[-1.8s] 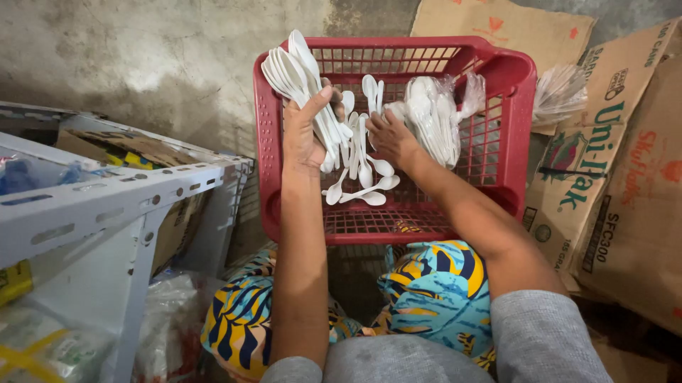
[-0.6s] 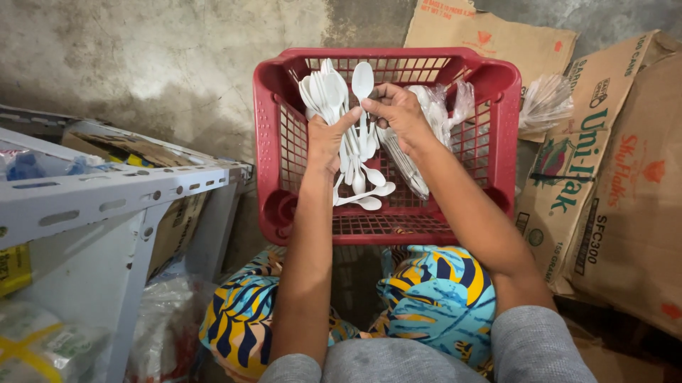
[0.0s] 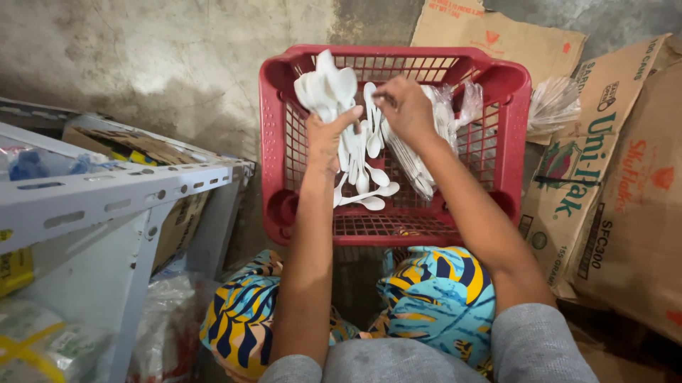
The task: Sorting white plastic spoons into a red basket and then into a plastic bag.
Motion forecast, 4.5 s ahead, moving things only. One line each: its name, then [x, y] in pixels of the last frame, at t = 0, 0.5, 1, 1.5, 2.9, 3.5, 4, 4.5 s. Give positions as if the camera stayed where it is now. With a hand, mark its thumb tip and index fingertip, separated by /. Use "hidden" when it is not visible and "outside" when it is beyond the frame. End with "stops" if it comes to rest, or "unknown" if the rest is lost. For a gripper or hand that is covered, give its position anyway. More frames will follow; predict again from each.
bunch of white plastic spoons: [330, 104] [310, 108] [318, 108] [334, 109] [368, 109] [358, 108] [347, 109] [337, 105]
white plastic spoon: [371, 102] [371, 102] [372, 79] [349, 101] hidden hidden hidden hidden
white plastic spoon: hidden hidden hidden hidden [412, 79] [374, 106] hidden hidden
left hand: [361, 112]/[352, 99] [336, 111]/[327, 104] [342, 109]/[335, 97] [350, 111]/[348, 98] [388, 109]/[385, 99] [386, 114]/[379, 99] [374, 110]/[362, 94] [362, 108]/[351, 97]
right hand: [373, 99]/[374, 93] [375, 138]/[371, 134] [373, 82]/[377, 75] [355, 113]/[362, 109] [411, 104]/[411, 91] [385, 127]/[390, 120] [412, 107]/[415, 105] [403, 108]/[398, 103]

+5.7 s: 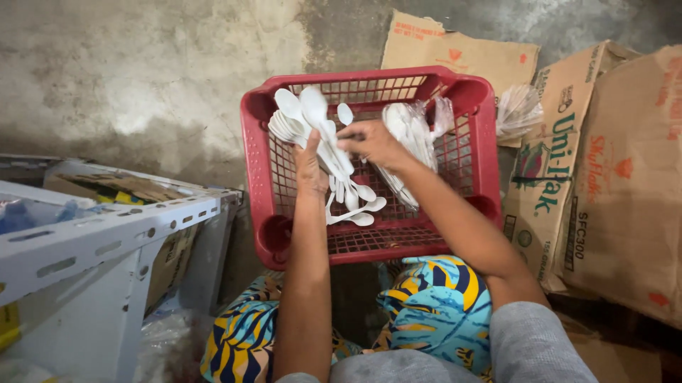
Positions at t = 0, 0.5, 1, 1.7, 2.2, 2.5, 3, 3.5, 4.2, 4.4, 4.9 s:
bunch of white plastic spoons: [307, 128] [308, 135] [308, 138] [316, 133] [333, 128] [341, 126] [388, 163] [395, 178] [380, 159] [337, 133] [298, 139]
white plastic spoon: [321, 123] [322, 130] [319, 137] hidden hidden hidden hidden hidden hidden hidden hidden
white plastic spoon: [346, 119] [346, 119] [346, 119] [345, 121] [363, 127] [361, 123] hidden hidden hidden hidden hidden
left hand: [317, 132]/[313, 120] [328, 135]/[324, 128] [329, 144]/[324, 133] [341, 133]/[333, 118] [361, 132]/[354, 120] [365, 133]/[358, 115] [398, 190]/[400, 158] [407, 200]/[398, 165] [399, 177]/[388, 153] [363, 147]/[351, 129] [324, 145]/[315, 133]
right hand: [339, 143]/[337, 137] [360, 120]/[362, 119] [354, 138]/[359, 131] [350, 136]/[344, 130] [371, 136]/[363, 130] [362, 145]/[367, 133] [417, 113]/[413, 73] [378, 158]/[365, 147] [371, 154]/[373, 103] [394, 107]/[383, 96] [363, 194]/[372, 189]

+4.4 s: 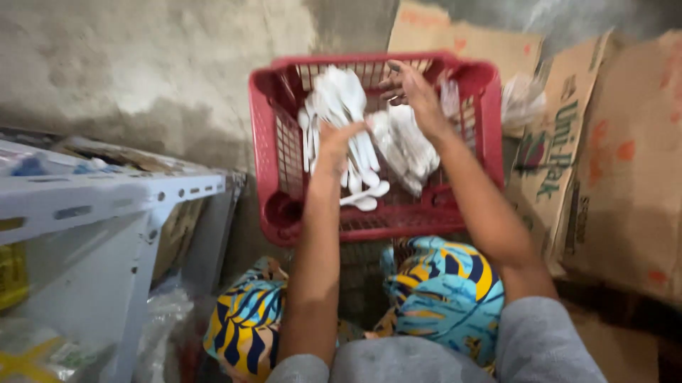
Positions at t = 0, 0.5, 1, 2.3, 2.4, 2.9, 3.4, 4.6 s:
bunch of white plastic spoons: [341, 112] [304, 112] [312, 121] [308, 118] [308, 118] [301, 119] [312, 120] [309, 113]
white plastic spoon: hidden [361, 179] [360, 162] hidden hidden hidden hidden hidden
white plastic spoon: hidden [348, 183] [348, 183] [348, 183] [348, 183] [355, 163] [364, 102] [328, 106]
left hand: [366, 125]/[355, 108] [329, 118]/[321, 107] [335, 130]/[332, 116] [331, 126]/[325, 116] [330, 124]/[325, 116] [323, 123]/[316, 114] [328, 118]/[329, 116] [330, 123]/[321, 103]
right hand: [398, 84]/[387, 75] [364, 178]/[373, 174] [368, 162]/[375, 158] [353, 164]/[352, 153] [349, 175]/[356, 168] [352, 159]/[356, 157] [362, 108]/[363, 93] [362, 152]/[362, 145]

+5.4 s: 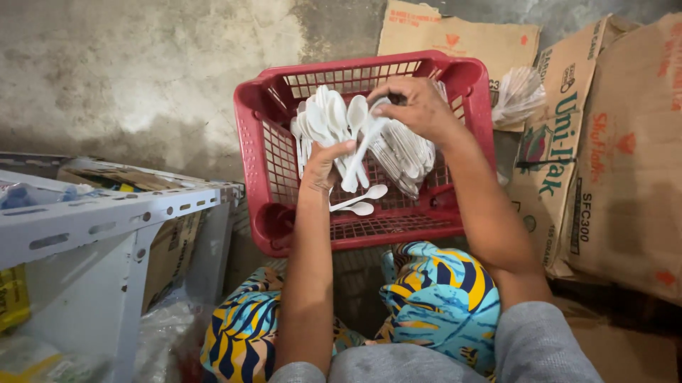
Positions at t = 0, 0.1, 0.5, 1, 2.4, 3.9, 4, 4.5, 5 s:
bunch of white plastic spoons: [335, 130] [339, 128] [310, 124] [310, 121] [308, 131] [293, 132] [293, 132] [302, 136] [319, 137]
white plastic spoon: [367, 138] [363, 128] [326, 117] [326, 116] [325, 122] hidden hidden hidden hidden
white plastic spoon: [362, 197] [362, 197] [362, 197] [362, 197] [366, 133] [300, 124] [299, 124] [310, 129] hidden
white plastic spoon: [355, 207] [355, 207] [355, 207] [355, 207] [355, 207] [355, 207] [355, 207] [348, 197] [357, 166]
clear bag of white spoons: [418, 144] [418, 144] [402, 120] [390, 142] [404, 129] stops
crumpled clear plastic bag: [440, 93] [440, 93] [440, 93] [402, 108] [438, 86] stops
left hand: [353, 146]/[350, 122] [358, 146]/[351, 120] [334, 132]/[331, 119] [333, 130]/[332, 121] [330, 142]/[327, 126] [310, 139]/[306, 121] [309, 140]/[308, 123] [317, 145]/[317, 127] [337, 147]/[330, 125]
right hand: [376, 113]/[373, 102] [371, 110]/[371, 99] [375, 143]/[394, 94] [372, 167]/[358, 152] [384, 121]/[369, 115] [361, 200]/[371, 194] [364, 203]/[367, 196] [363, 184]/[361, 174] [371, 121]/[360, 118]

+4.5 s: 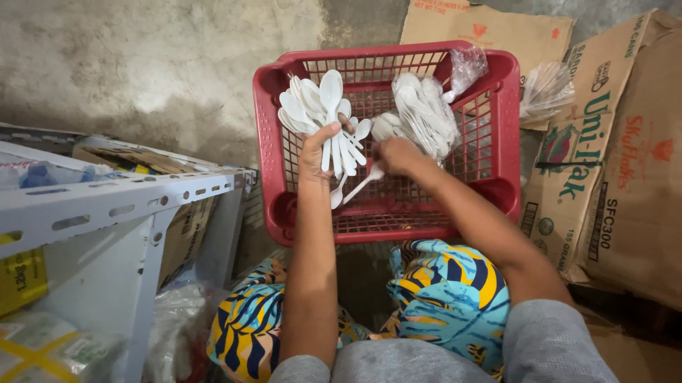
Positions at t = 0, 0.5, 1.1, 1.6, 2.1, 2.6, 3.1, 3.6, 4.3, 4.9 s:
bunch of white plastic spoons: [321, 117] [338, 119] [346, 123] [309, 114] [301, 113] [312, 110] [327, 115] [317, 117] [329, 119] [339, 122]
white plastic spoon: [364, 182] [383, 146] [369, 121] [322, 108] [310, 105] hidden hidden hidden hidden hidden
white plastic spoon: [338, 191] [338, 191] [338, 191] [338, 191] [347, 185] [326, 101] [281, 139] [270, 137] [291, 139] hidden
left hand: [336, 127]/[336, 108] [356, 130]/[350, 106] [368, 138]/[366, 117] [323, 124]/[328, 113] [312, 125]/[319, 114] [330, 115]/[323, 93] [350, 122]/[331, 93] [339, 121]/[325, 101] [344, 124]/[341, 111] [353, 127]/[355, 117]
right hand: [379, 171]/[377, 160] [394, 103]/[383, 100] [374, 96]/[367, 90] [362, 142]/[354, 135] [351, 170]/[344, 167] [362, 112]/[363, 105] [352, 127]/[356, 121] [338, 147]/[344, 117] [342, 143]/[348, 118] [339, 155]/[347, 124]

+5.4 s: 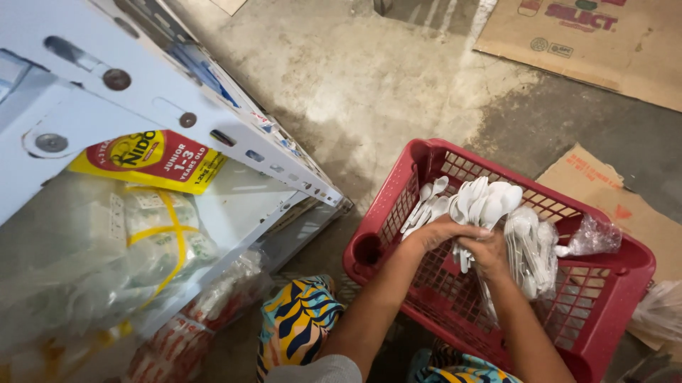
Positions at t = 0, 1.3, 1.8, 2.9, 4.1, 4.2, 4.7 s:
bunch of white plastic spoons: [478, 213] [452, 198] [451, 175] [462, 182] [427, 183] [424, 184] [434, 191]
left hand: [482, 235]/[479, 232] [462, 220]/[472, 197] [473, 198]/[470, 175] [469, 213]/[460, 188] [439, 208]/[436, 185] [436, 209]/[435, 190] [447, 216]/[445, 196]
right hand: [460, 237]/[465, 228] [439, 232]/[462, 222] [505, 197]/[466, 209] [499, 206]/[466, 206] [422, 221]/[431, 215] [431, 219]/[437, 222] [459, 210]/[462, 215]

